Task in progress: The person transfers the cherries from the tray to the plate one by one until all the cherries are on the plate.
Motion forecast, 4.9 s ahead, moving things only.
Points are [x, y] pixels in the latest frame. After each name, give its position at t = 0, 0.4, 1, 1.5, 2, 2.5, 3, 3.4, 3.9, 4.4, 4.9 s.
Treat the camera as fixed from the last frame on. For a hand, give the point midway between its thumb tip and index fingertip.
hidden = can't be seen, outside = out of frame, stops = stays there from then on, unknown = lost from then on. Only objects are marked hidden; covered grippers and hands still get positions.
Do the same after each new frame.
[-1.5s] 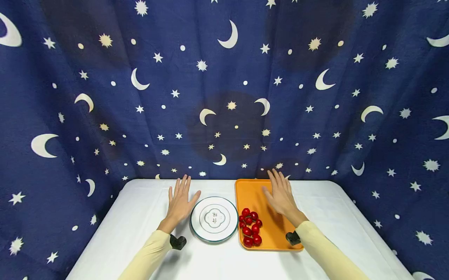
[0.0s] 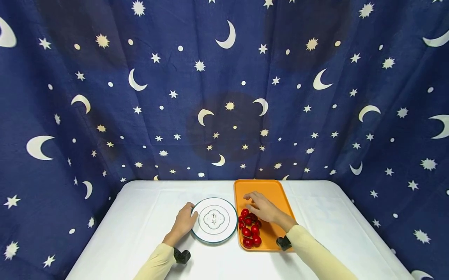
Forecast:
large red cherry: [245, 212] [245, 212] [245, 212] [246, 207] [243, 204] [234, 205] [230, 210] [229, 213] [228, 214] [221, 215] [221, 215]
right hand: [252, 204] [249, 210] [250, 215] [250, 210] [247, 205] [239, 207] [235, 213] [234, 215] [235, 214] [246, 213] [249, 218]

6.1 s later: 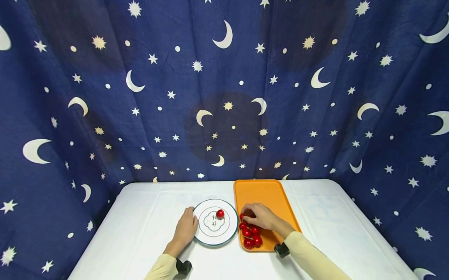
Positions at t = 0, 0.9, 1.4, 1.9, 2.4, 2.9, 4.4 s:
small red cherry: [242, 217] [243, 205] [232, 205] [228, 207] [228, 208] [228, 210] [225, 212]
right hand: [250, 219] [247, 208] [238, 205] [233, 211] [233, 212] [233, 214] [253, 217]

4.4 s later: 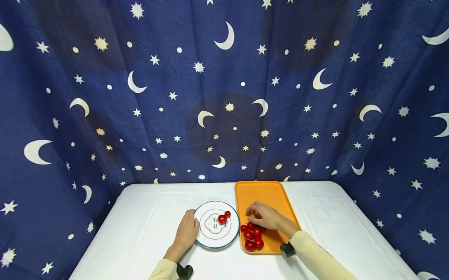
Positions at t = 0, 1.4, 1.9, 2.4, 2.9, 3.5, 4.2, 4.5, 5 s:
large dark red cherry: hidden [256, 205] [246, 205] [235, 208] [231, 212] [232, 219] stops
right hand: [255, 219] [259, 209] [252, 205] [244, 209] [243, 212] [252, 217] [251, 227] stops

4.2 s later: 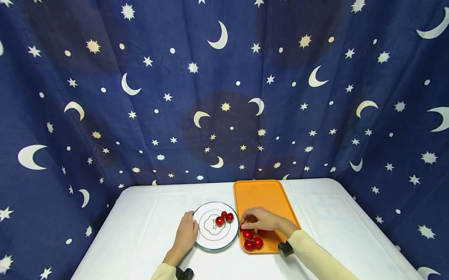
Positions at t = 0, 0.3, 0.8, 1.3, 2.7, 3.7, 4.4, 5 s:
small red cherry: [242, 228] [243, 228] [244, 227] [246, 218] [241, 208] [229, 216] [227, 212] [227, 212]
right hand: [249, 227] [250, 230] [251, 228] [251, 218] [244, 206] [240, 211] [254, 223] [255, 222]

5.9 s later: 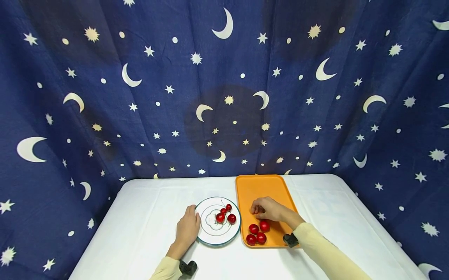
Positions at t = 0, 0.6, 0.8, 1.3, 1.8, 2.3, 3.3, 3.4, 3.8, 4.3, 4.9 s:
small red cherry: [257, 212] [258, 202] [255, 200] [241, 201] [235, 206] [233, 213] stops
small red cherry: hidden hidden hidden hidden hidden hidden [266, 208] [267, 207] [261, 207] [253, 207] [239, 210]
right hand: [261, 217] [258, 207] [255, 204] [241, 201] [237, 206] [251, 202] [270, 212] [271, 212] [271, 209] [262, 204] [248, 207]

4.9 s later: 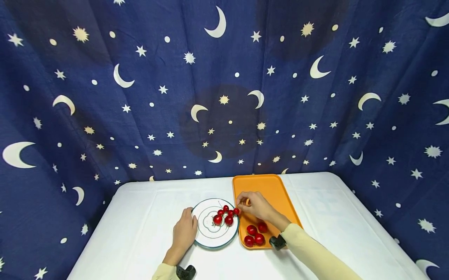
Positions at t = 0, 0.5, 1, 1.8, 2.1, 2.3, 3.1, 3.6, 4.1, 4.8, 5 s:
small red cherry: [236, 211] [231, 216] stops
large red cherry: [262, 226] [262, 226] [262, 226] [263, 226] [263, 223] [264, 222] [244, 204] [233, 210] [229, 211] stops
right hand: [245, 208] [241, 215] [254, 211] [262, 223] [263, 222] [264, 221] [247, 206] [237, 210] [234, 212] [249, 217] [253, 225]

